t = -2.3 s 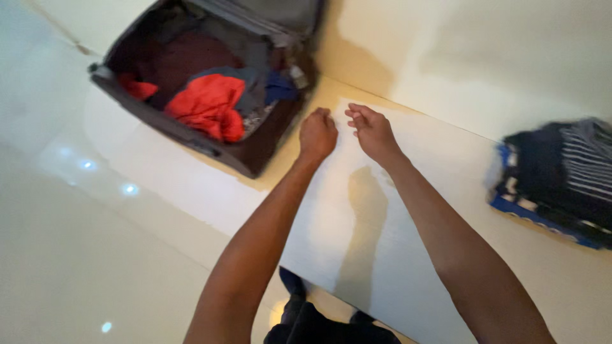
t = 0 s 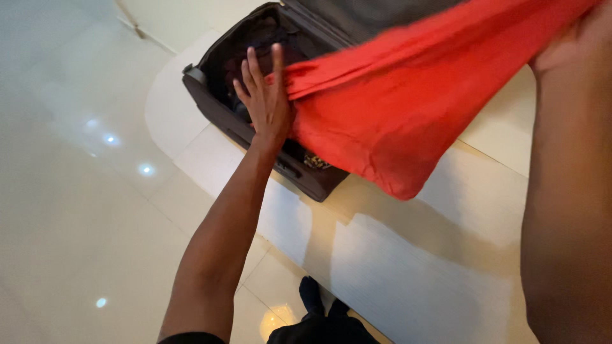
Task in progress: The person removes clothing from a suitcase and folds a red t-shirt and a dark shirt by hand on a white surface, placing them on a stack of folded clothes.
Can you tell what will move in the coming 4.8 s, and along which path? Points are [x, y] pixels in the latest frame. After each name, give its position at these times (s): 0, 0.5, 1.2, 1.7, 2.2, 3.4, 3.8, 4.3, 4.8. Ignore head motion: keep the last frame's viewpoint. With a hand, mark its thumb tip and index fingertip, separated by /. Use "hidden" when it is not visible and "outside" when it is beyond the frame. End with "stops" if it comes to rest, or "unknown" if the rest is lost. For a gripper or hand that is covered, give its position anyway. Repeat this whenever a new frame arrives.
red t-shirt: [411, 96] [378, 142] [503, 109] [530, 148] [548, 188] [466, 221] [466, 221] [430, 339] [418, 277]
left hand: [278, 98]/[276, 58] [344, 158]/[341, 138] [412, 83]/[405, 65] [444, 128]/[441, 109] [443, 97]/[440, 94] [375, 215]/[381, 203] [371, 207]/[371, 204] [363, 239]/[362, 234] [384, 217]/[377, 204]
right hand: outside [460, 161]/[475, 139] [610, 110]/outside outside outside [502, 330]/[515, 311] [514, 334]/[513, 326] outside [495, 316]/[510, 306]

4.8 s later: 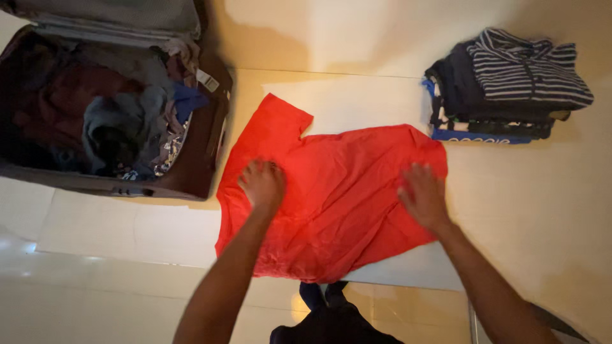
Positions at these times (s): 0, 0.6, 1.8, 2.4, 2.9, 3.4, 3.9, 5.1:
red t-shirt: [335, 199] [364, 202] [355, 203] [356, 220] [352, 217] [361, 214] [360, 212] [353, 218]
left hand: [279, 168]/[267, 161] [249, 188]/[246, 172] [305, 178]/[290, 161] [317, 205]/[297, 187] [329, 173]/[312, 153] [297, 149]/[292, 130] [276, 139]/[273, 131] [276, 187]/[264, 184]
right hand: [406, 189]/[413, 174] [434, 213]/[444, 190] [446, 218]/[453, 220] [404, 237]/[423, 212] [408, 183]/[437, 174] [437, 167]/[444, 154] [442, 162]/[444, 156] [422, 210]/[430, 197]

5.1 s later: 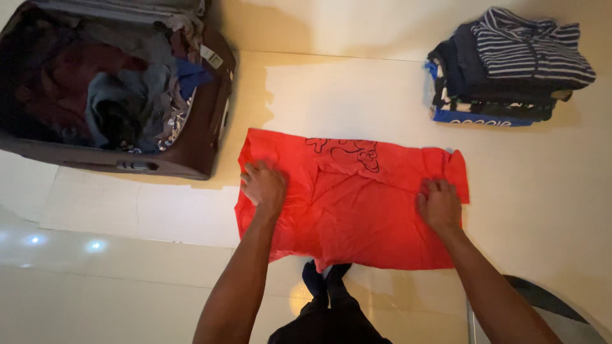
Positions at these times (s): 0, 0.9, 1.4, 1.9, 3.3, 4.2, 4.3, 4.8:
red t-shirt: [351, 203] [347, 209] [353, 212] [352, 208] [349, 202] [349, 205] [349, 205] [372, 206]
left hand: [275, 171]/[264, 168] [266, 162]/[261, 151] [256, 152]/[250, 147] [255, 144]/[253, 138] [282, 159]/[263, 144] [301, 155]/[288, 139] [336, 166]/[332, 153] [301, 152]/[285, 139]
right hand: [420, 196]/[427, 183] [438, 175]/[444, 169] [461, 161]/[464, 162] [486, 158]/[488, 152] [457, 221]/[461, 221] [463, 200]/[468, 202] [415, 180]/[417, 175] [415, 173]/[450, 154]

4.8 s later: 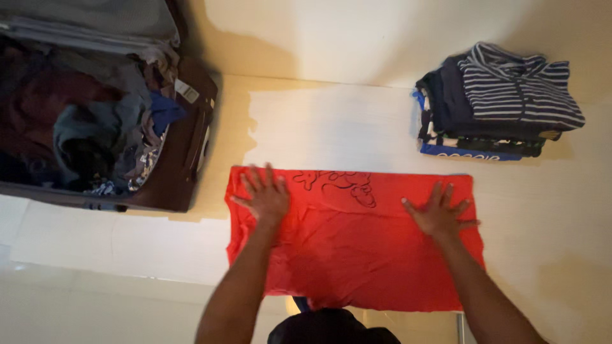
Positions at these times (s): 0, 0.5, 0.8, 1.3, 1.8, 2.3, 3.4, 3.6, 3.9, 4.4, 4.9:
red t-shirt: [356, 237] [366, 237] [367, 242] [366, 233] [367, 236] [370, 242] [365, 236] [363, 236] [363, 233] [361, 239] [357, 240]
left hand: [283, 179]/[268, 164] [272, 177]/[269, 167] [261, 213]/[255, 212] [255, 213]/[251, 214] [262, 182]/[261, 169] [255, 178]/[254, 179] [259, 190]/[250, 189] [260, 188]/[245, 192] [256, 183]/[246, 186] [253, 197]/[241, 196] [296, 195]/[279, 177]
right hand: [401, 203]/[438, 182] [406, 198]/[428, 189] [305, 238]/[307, 231] [301, 228]/[302, 225] [314, 176]/[317, 174] [311, 171]/[317, 169] [458, 231]/[465, 219] [466, 224]/[467, 219] [472, 212]/[474, 210] [469, 229]/[472, 219] [416, 218]/[431, 198]

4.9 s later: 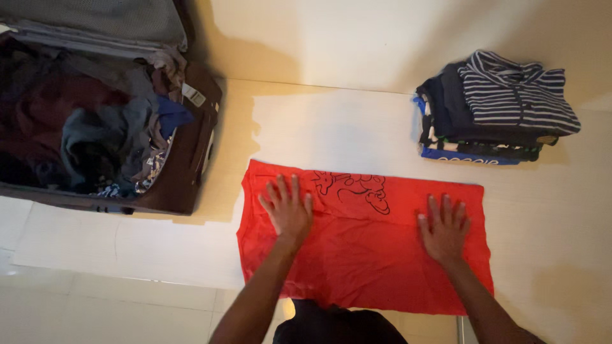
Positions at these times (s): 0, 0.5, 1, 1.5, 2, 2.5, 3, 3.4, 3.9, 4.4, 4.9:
red t-shirt: [365, 239] [353, 215] [358, 224] [357, 218] [357, 215] [357, 226] [366, 206] [363, 196] [366, 200] [359, 212] [351, 210]
left hand: [305, 194]/[288, 176] [297, 168]/[280, 152] [292, 240]/[280, 219] [249, 267]/[223, 267] [277, 290]/[275, 283] [254, 289]/[261, 275] [271, 157]/[281, 160] [262, 209]/[245, 211] [252, 215]/[244, 216] [236, 229]/[235, 231] [300, 236]/[297, 230]
right hand: [422, 218]/[437, 198] [416, 194]/[433, 176] [427, 259]/[454, 246] [456, 278]/[480, 282] [465, 275]/[466, 274] [480, 278]/[476, 274] [510, 228]/[496, 229] [476, 235]/[482, 242] [485, 238]/[490, 240] [480, 257]/[481, 260] [458, 251]/[463, 236]

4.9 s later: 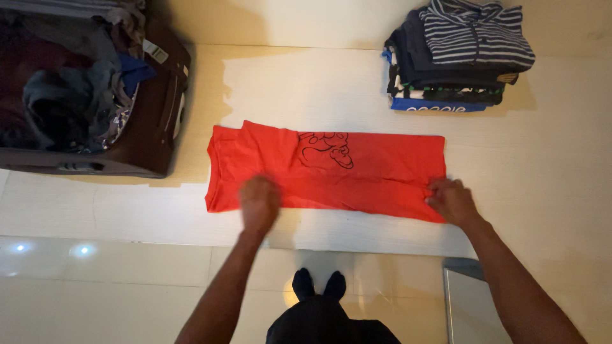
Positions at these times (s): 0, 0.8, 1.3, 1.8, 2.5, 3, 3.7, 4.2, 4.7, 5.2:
red t-shirt: [328, 172] [331, 173] [334, 178] [391, 185] [391, 186] [389, 185] [391, 186] [380, 183] [324, 181] [319, 182]
left hand: [274, 192]/[271, 187] [303, 168]/[308, 158] [271, 177]/[259, 159] [302, 159]/[300, 154] [308, 154]/[300, 150] [287, 184]/[299, 178] [330, 202]/[328, 183] [323, 200]/[311, 176] [271, 190]/[257, 168] [379, 188]/[361, 164]
right hand: [430, 200]/[435, 186] [438, 191]/[455, 192] [416, 210]/[434, 189] [372, 159]/[374, 155] [346, 159]/[349, 152] [353, 186]/[354, 182] [343, 197]/[337, 184] [379, 187]/[394, 170] [416, 189]/[429, 171] [430, 184]/[448, 185]

